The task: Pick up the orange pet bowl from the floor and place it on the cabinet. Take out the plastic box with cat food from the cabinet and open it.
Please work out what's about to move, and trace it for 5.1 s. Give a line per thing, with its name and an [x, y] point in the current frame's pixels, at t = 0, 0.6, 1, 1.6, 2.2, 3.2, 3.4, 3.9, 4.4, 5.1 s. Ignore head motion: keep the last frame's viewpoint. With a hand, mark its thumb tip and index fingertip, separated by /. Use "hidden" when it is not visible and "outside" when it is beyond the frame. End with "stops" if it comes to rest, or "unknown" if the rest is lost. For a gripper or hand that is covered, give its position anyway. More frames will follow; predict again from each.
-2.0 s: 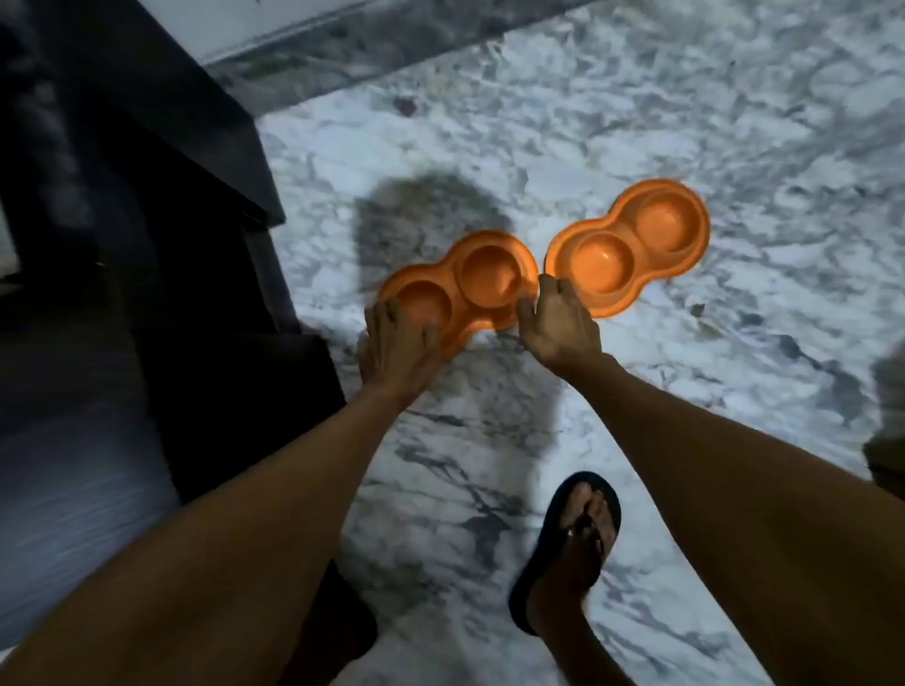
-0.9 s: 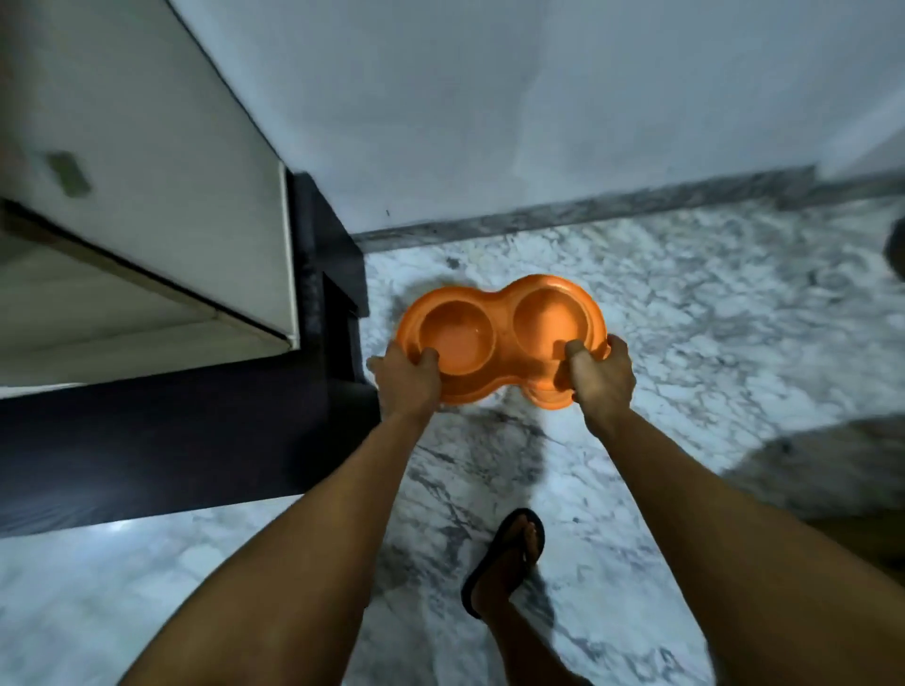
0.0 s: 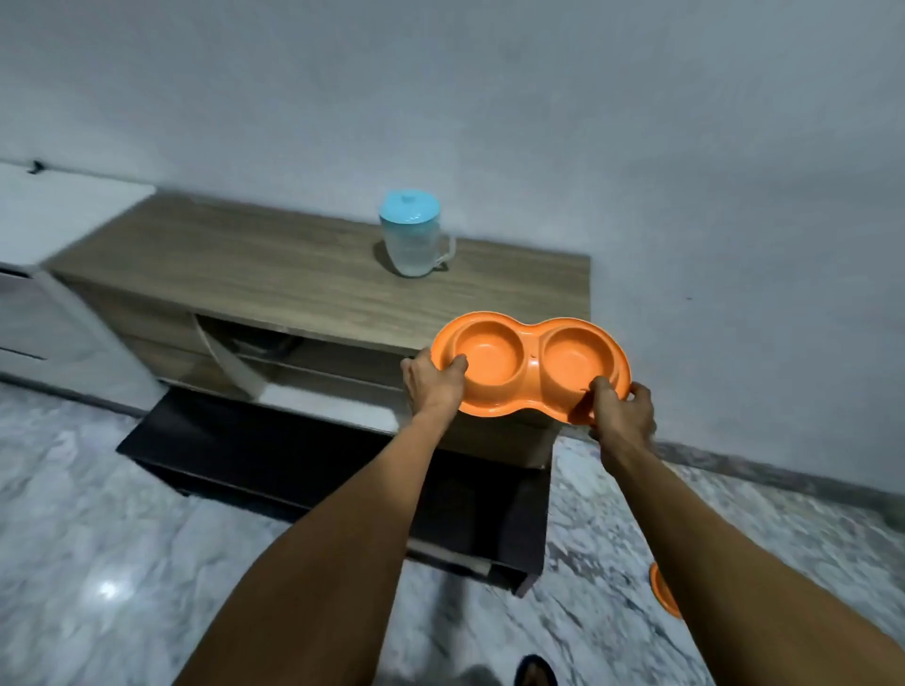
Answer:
orange double pet bowl: [530, 365] [331, 288] [323, 272] stops
clear plastic food box: [262, 344] [262, 344] [262, 344] [262, 344] [262, 344] [261, 347] [262, 347] [225, 374] [145, 314] [194, 237]
blue-rimmed plastic lid with sticker: hidden hidden hidden hidden hidden [262, 333] [262, 333] [231, 362] [155, 299] [200, 228]
left hand: [460, 354]/[445, 361] [268, 278]/[264, 288] [271, 255]/[271, 269] [278, 246]/[273, 267] [166, 284]/[167, 295] [233, 341]/[239, 344] [233, 341]/[239, 341] [201, 365]/[208, 371] [114, 300]/[113, 316] [171, 227]/[174, 238]
right hand: [598, 375]/[623, 382] [376, 281]/[402, 290] [358, 264]/[382, 279] [355, 271]/[376, 288] [274, 308]/[303, 322] [289, 336]/[304, 339] [285, 339]/[295, 338] [255, 368]/[258, 364] [185, 308]/[200, 303] [228, 236]/[225, 230]

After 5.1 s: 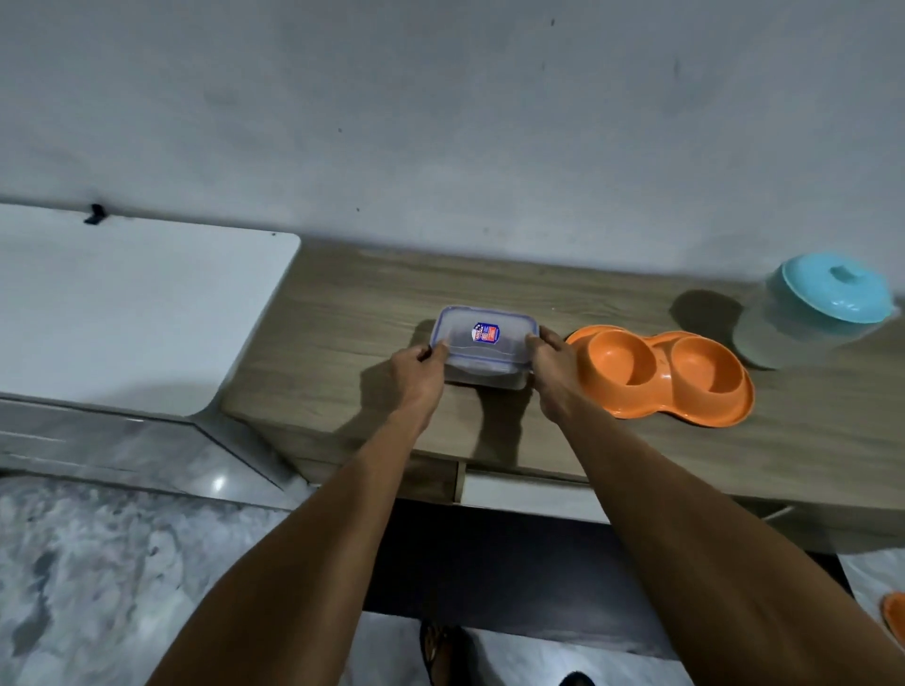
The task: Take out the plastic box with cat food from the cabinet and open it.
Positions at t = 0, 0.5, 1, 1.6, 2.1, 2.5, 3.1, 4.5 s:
blue-rimmed plastic lid with sticker: [485, 335] [486, 335] [488, 339] [490, 338] [488, 340] [487, 338] [489, 335] [493, 294]
left hand: [445, 340]/[451, 356] [444, 324]/[448, 346] [435, 290]/[431, 318] [429, 304]/[413, 323] [486, 355]/[457, 359] [485, 358]/[442, 357] [470, 352]/[458, 350] [451, 344]/[449, 345]
right hand: [526, 342]/[515, 330] [542, 325]/[529, 331] [547, 308]/[530, 329] [536, 294]/[543, 301] [469, 296]/[487, 313] [472, 286]/[488, 310] [531, 338]/[539, 354] [542, 285]/[550, 289]

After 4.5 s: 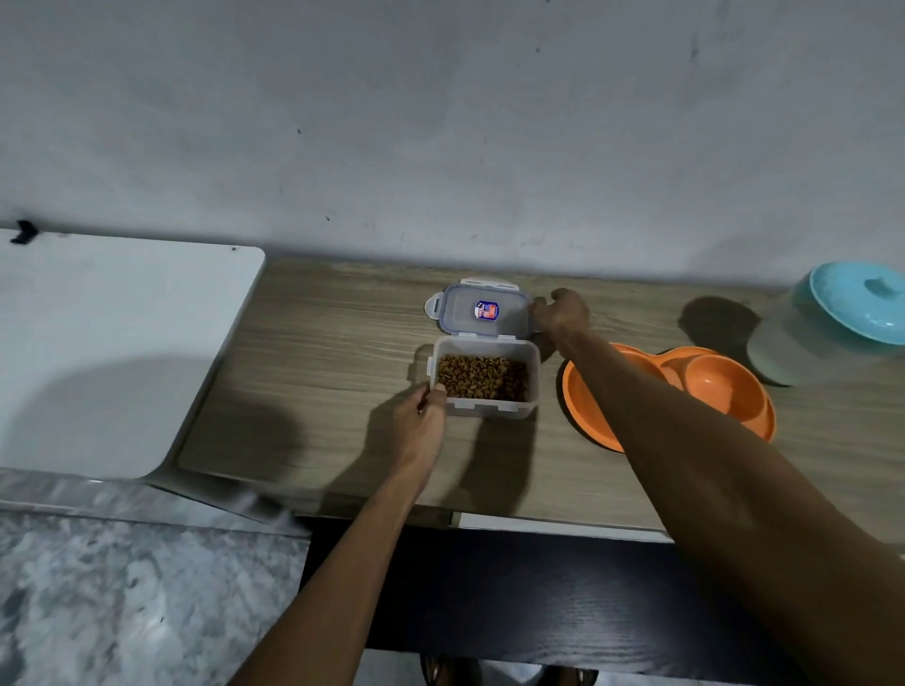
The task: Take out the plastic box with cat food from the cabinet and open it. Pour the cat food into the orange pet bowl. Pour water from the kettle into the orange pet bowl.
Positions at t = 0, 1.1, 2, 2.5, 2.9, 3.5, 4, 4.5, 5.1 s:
clear plastic food box: [484, 376] [716, 344] [741, 355] [742, 354] [749, 351] [675, 295] [604, 299] stops
left hand: [441, 380]/[438, 378] [601, 423]/[580, 397] [616, 434]/[582, 417] [619, 434]/[586, 415] [622, 436]/[585, 414] [624, 435]/[588, 398] [614, 432]/[578, 389] [658, 413]/[607, 347] [746, 415]/[689, 353]
right hand: [539, 301]/[548, 302] [743, 334]/[785, 349] [732, 360]/[775, 358] [730, 357]/[766, 352] [742, 348]/[785, 353] [725, 282]/[729, 286] [649, 279]/[649, 283] [731, 273]/[720, 277] outside

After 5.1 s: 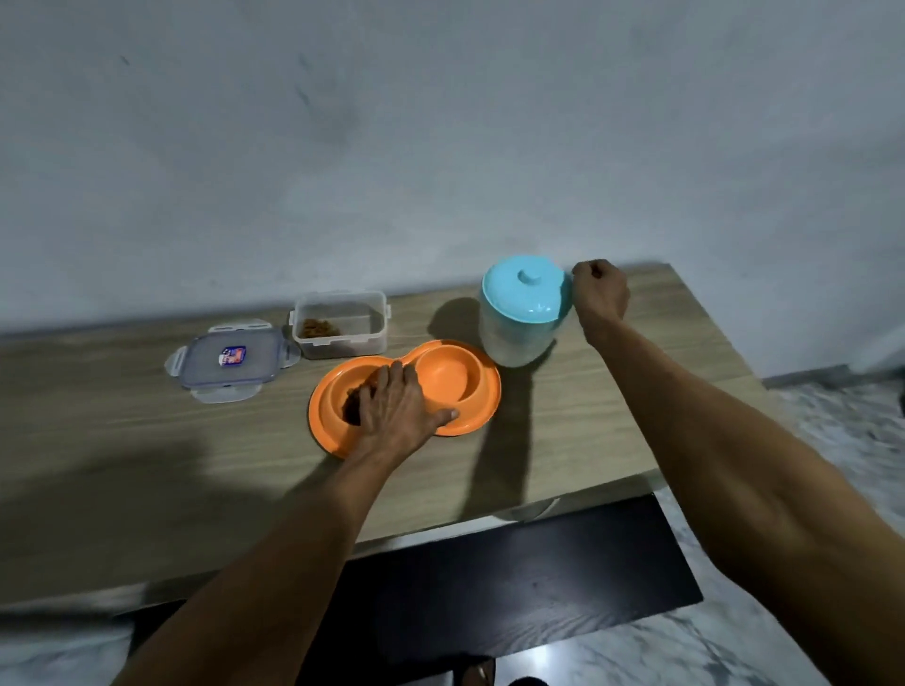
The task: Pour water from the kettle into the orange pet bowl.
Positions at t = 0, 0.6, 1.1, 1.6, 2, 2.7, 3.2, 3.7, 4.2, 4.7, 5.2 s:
left hand: [454, 408]/[410, 361] [458, 404]/[406, 362] [458, 408]/[406, 362] [457, 408]/[407, 363] [456, 409]/[407, 362] [455, 409]/[407, 363] [456, 408]/[407, 361] [455, 409]/[408, 363] [456, 408]/[408, 363] [453, 407]/[407, 362] [415, 383]/[370, 357]
right hand: [584, 267]/[571, 275] [562, 279]/[563, 293] [554, 267]/[564, 287] [547, 267]/[559, 288] [551, 266]/[563, 286] [547, 263]/[559, 281] [547, 264]/[559, 282] [547, 264]/[560, 283] [566, 274]/[581, 289] [564, 281]/[575, 289] [605, 323]/[588, 328]

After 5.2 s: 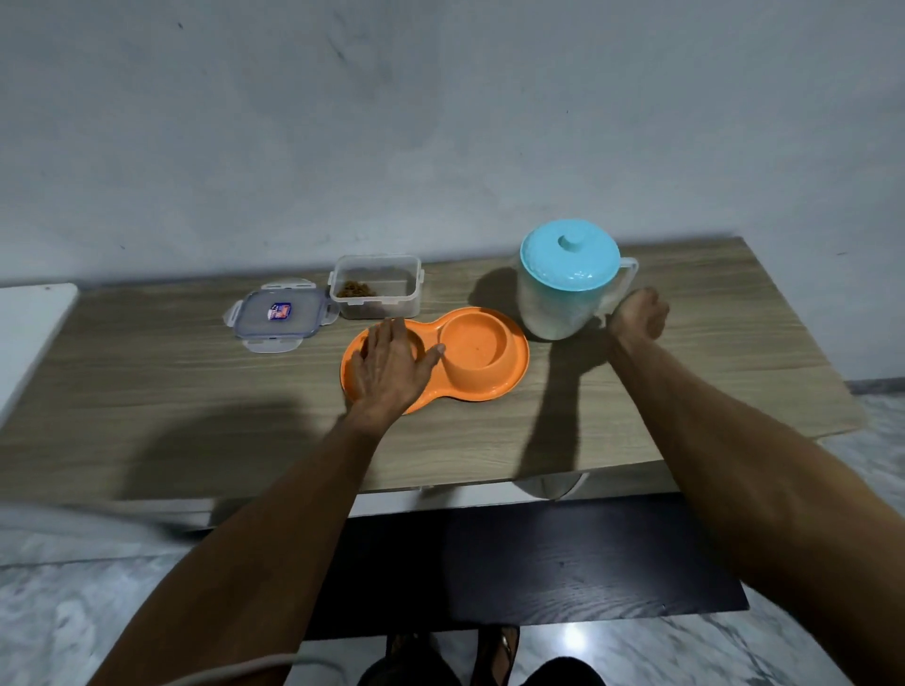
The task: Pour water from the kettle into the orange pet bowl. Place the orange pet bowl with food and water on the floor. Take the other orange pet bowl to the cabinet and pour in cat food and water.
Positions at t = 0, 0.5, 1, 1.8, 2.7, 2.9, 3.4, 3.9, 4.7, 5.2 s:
orange double pet bowl: [436, 359] [432, 361] [477, 399] outside outside outside [751, 508] [723, 516] [734, 515] [734, 515]
orange double pet bowl: [811, 537] [811, 537] [811, 537] [811, 537] [811, 537] [811, 537] [811, 537] [811, 537] [827, 523] [829, 527]
left hand: [439, 345]/[400, 319] [376, 364]/[354, 384] [420, 388]/[394, 397] outside/[842, 514] outside [897, 489]/[869, 498] [717, 507]/[705, 513] [689, 517]/[685, 521] [784, 532]/[766, 541] [811, 537]/[788, 538]
right hand: [648, 295]/[630, 302] [496, 341]/[522, 355] [555, 396]/[576, 412] outside outside outside [790, 511]/[795, 514] [755, 522]/[762, 526] [852, 514]/[854, 518] [872, 531]/[879, 529]

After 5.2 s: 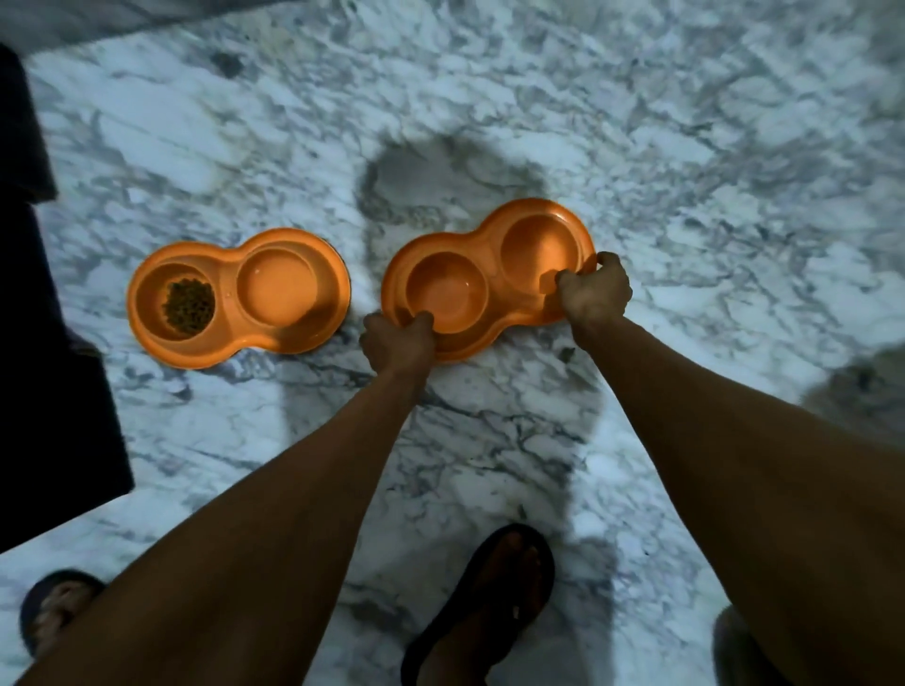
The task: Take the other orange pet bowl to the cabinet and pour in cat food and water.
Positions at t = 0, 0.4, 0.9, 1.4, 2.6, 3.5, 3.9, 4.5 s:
orange double pet bowl: [489, 277] outside hidden hidden hidden hidden hidden hidden
left hand: [423, 310]/[394, 318] [167, 84]/[135, 154] unknown
right hand: [563, 273]/[590, 264] [692, 3]/[746, 16] unknown

